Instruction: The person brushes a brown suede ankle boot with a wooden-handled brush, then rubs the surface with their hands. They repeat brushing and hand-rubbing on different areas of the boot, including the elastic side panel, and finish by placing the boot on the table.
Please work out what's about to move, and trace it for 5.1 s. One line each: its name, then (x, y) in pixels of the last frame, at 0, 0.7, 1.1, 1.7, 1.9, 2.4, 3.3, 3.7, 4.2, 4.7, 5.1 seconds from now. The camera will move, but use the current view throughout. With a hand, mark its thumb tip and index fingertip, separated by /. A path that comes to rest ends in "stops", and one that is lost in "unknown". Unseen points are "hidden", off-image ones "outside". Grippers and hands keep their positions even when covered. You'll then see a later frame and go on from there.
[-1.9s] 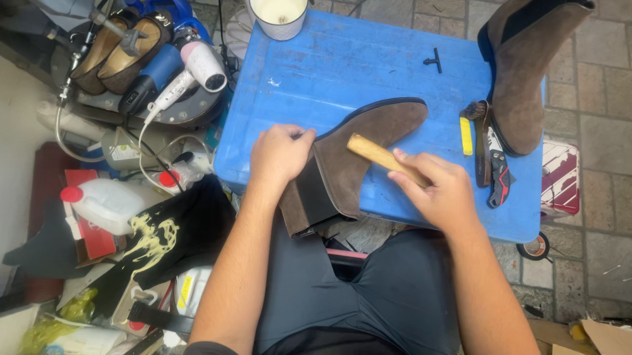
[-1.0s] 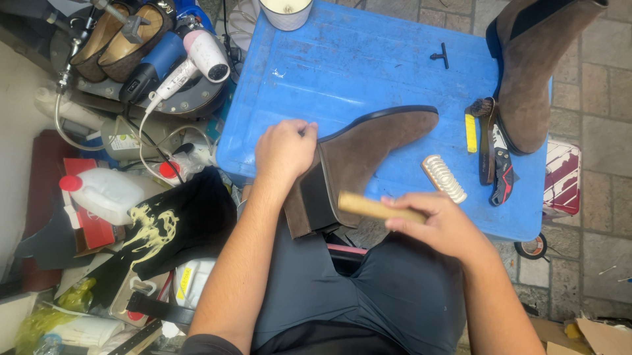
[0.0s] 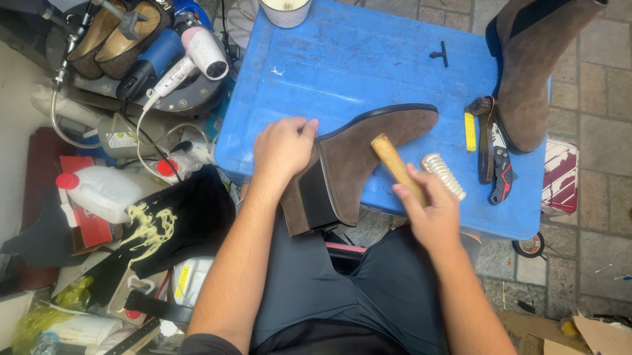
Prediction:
brown suede ankle boot: (349, 161) (344, 165) (344, 126) (341, 122) (346, 117) (350, 117) (368, 130) (376, 124) (396, 129) stops
wooden-handled bristle brush: (400, 173) (382, 150) (451, 140) (451, 150) (453, 127) (415, 192) (445, 194) (412, 171) (352, 131) (348, 150) (341, 155)
left hand: (315, 120)/(309, 135) (314, 124)/(312, 130) (315, 83)/(314, 99) (278, 139)/(259, 111) (280, 102)/(269, 81) (346, 56)/(350, 28) (384, 78)/(361, 77) (380, 72)/(360, 84) (389, 43)/(359, 94) (384, 38)/(347, 97) (386, 38)/(346, 96)
right hand: (397, 189)/(409, 174) (384, 166)/(394, 144) (450, 151)/(448, 149) (448, 147)/(443, 133) (447, 115)/(432, 110) (402, 190)/(392, 190) (443, 190)/(431, 188) (411, 173)/(423, 153) (351, 140)/(370, 116) (347, 147)/(365, 129) (337, 154)/(355, 139)

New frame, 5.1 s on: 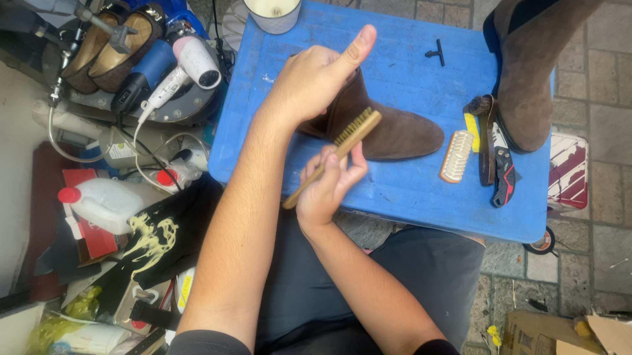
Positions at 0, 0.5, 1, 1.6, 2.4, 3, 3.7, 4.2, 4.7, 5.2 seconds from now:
brown suede ankle boot: (383, 128) (365, 126) (343, 136) (334, 137) (334, 131) (335, 126) (337, 131) (343, 122) stops
wooden-handled bristle brush: (333, 158) (341, 176) (446, 178) (367, 132) (390, 105) (400, 92) (376, 106) (385, 147) (384, 155) (381, 158)
left hand: (364, 39)/(332, 99) (365, 54)/(328, 96) (290, 90)/(293, 66) (391, 201)/(317, 149) (328, 203)/(316, 113) (333, 202)/(312, 113) (333, 200)/(302, 110) (329, 202)/(308, 110) stops
right hand: (328, 157)/(347, 140) (331, 191)/(354, 164) (435, 194)/(459, 172) (383, 150)/(381, 130) (395, 116)/(398, 99) (399, 103)/(407, 84) (382, 116)/(382, 98) (388, 155)/(382, 140) (391, 158)/(385, 143) (385, 159)/(383, 143)

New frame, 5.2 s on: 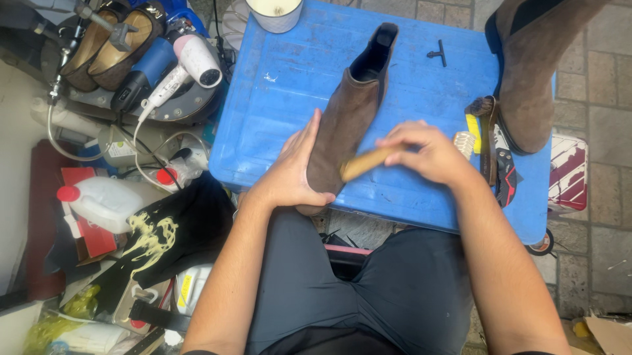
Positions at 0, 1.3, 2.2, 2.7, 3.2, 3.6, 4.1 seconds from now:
brown suede ankle boot: (347, 120) (341, 125) (347, 135) (350, 132) (352, 130) (356, 151) (378, 116)
wooden-handled bristle brush: (383, 157) (394, 180) (362, 180) (359, 165) (364, 163) (427, 160) (408, 209)
left hand: (330, 200)/(314, 109) (303, 205)/(294, 144) (298, 213)/(303, 156) (302, 217)/(302, 156) (304, 216)/(301, 153) (341, 218)/(306, 168) (374, 228)/(330, 142)
right hand: (387, 157)/(386, 142) (393, 195)/(399, 171) (375, 195)/(372, 173) (370, 182)/(365, 160) (376, 174)/(375, 154) (429, 179)/(436, 154) (409, 224)/(410, 198)

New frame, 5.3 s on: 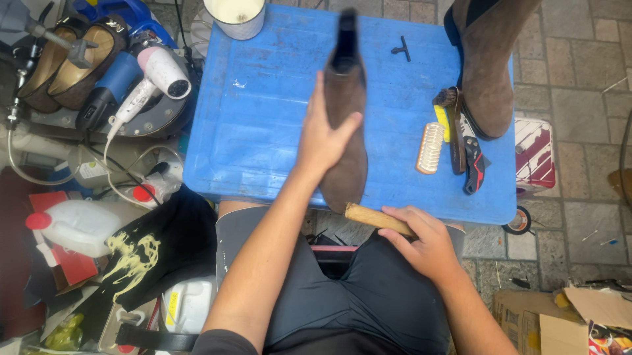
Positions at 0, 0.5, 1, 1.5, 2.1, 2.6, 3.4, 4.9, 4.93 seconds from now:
brown suede ankle boot: (346, 106) (339, 111) (336, 111) (338, 109) (343, 113) (343, 111) (326, 109) (322, 116) (321, 112)
wooden-handled bristle brush: (388, 222) (400, 165) (377, 201) (364, 213) (383, 179) (376, 192) (395, 131) (375, 152) (375, 152)
left hand: (359, 113)/(316, 69) (343, 115)/(331, 82) (334, 112)/(332, 91) (334, 114)/(333, 94) (340, 118)/(337, 94) (341, 116)/(339, 93) (325, 113)/(323, 91) (346, 185)/(291, 109) (344, 175)/(288, 107)
right hand: (381, 230)/(386, 205) (395, 175)/(407, 153) (369, 207)/(374, 182) (363, 222)/(366, 198) (376, 186)/(386, 166) (367, 200)/(373, 180) (397, 149)/(407, 120) (468, 197)/(489, 186) (465, 202)/(488, 188)

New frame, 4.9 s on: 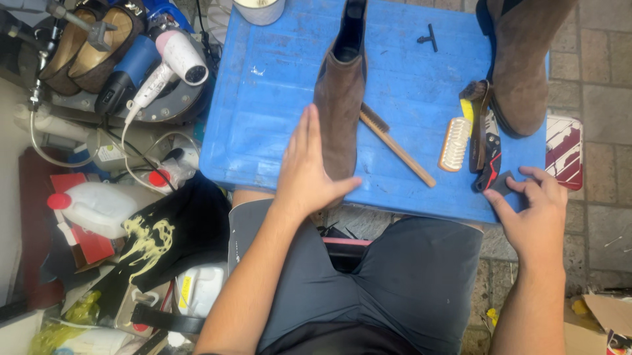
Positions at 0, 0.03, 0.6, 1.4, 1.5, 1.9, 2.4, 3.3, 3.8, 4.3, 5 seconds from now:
brown suede ankle boot: (341, 104) (340, 99) (337, 99) (325, 104) (325, 103) (327, 101) (326, 101) (325, 102) (329, 102) (336, 107) (338, 112)
small gray sandpaper piece: (503, 183) (502, 183) (479, 216) (356, 167) (347, 170) (345, 167) (346, 169) (357, 167) (355, 178) (358, 176) (360, 172)
left hand: (362, 177)/(309, 96) (360, 166)/(306, 93) (354, 193)/(307, 112) (340, 202)/(319, 141) (340, 202)/(319, 141) (337, 201)/(320, 142) (339, 200)/(320, 140) (340, 198)/(319, 140) (347, 201)/(323, 143) (338, 201)/(328, 147) (337, 203)/(333, 149)
right hand: (486, 195)/(510, 184) (483, 200)/(509, 187) (477, 215)/(481, 213) (352, 186)/(349, 167) (346, 188)/(342, 170) (343, 189)/(334, 174) (347, 179)/(339, 164) (346, 166)/(350, 168) (339, 173)/(345, 175) (344, 174)/(348, 173) (346, 174)/(348, 174)

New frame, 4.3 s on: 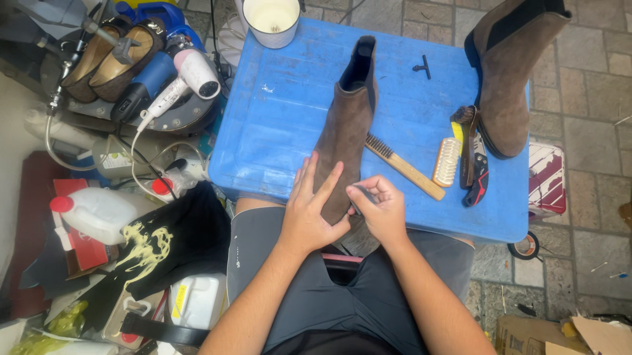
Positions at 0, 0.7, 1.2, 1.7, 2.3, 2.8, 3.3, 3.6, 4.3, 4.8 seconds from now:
brown suede ankle boot: (350, 128) (351, 133) (352, 135) (349, 133) (356, 133) (356, 131) (356, 128) (355, 127) (357, 126) (363, 129)
small gray sandpaper piece: (364, 193) (367, 190) (365, 209) (364, 204) (368, 200) (382, 191) (408, 182) (406, 189) (406, 194) (401, 198)
left hand: (347, 216)/(342, 164) (345, 218)/(345, 166) (349, 220)/(346, 168) (345, 218)/(345, 166) (337, 229)/(347, 164) (354, 219)/(328, 130) (358, 206)/(333, 112) (368, 155)/(323, 110) (369, 182)/(326, 124) (376, 146)/(345, 103)
right hand: (352, 191)/(355, 190) (353, 192)/(354, 192) (347, 205)/(353, 205) (351, 208)/(355, 207) (350, 201)/(356, 200) (380, 184)/(384, 184) (408, 181)/(420, 173) (407, 182)/(416, 175) (404, 188)/(412, 179) (402, 192)/(405, 183)

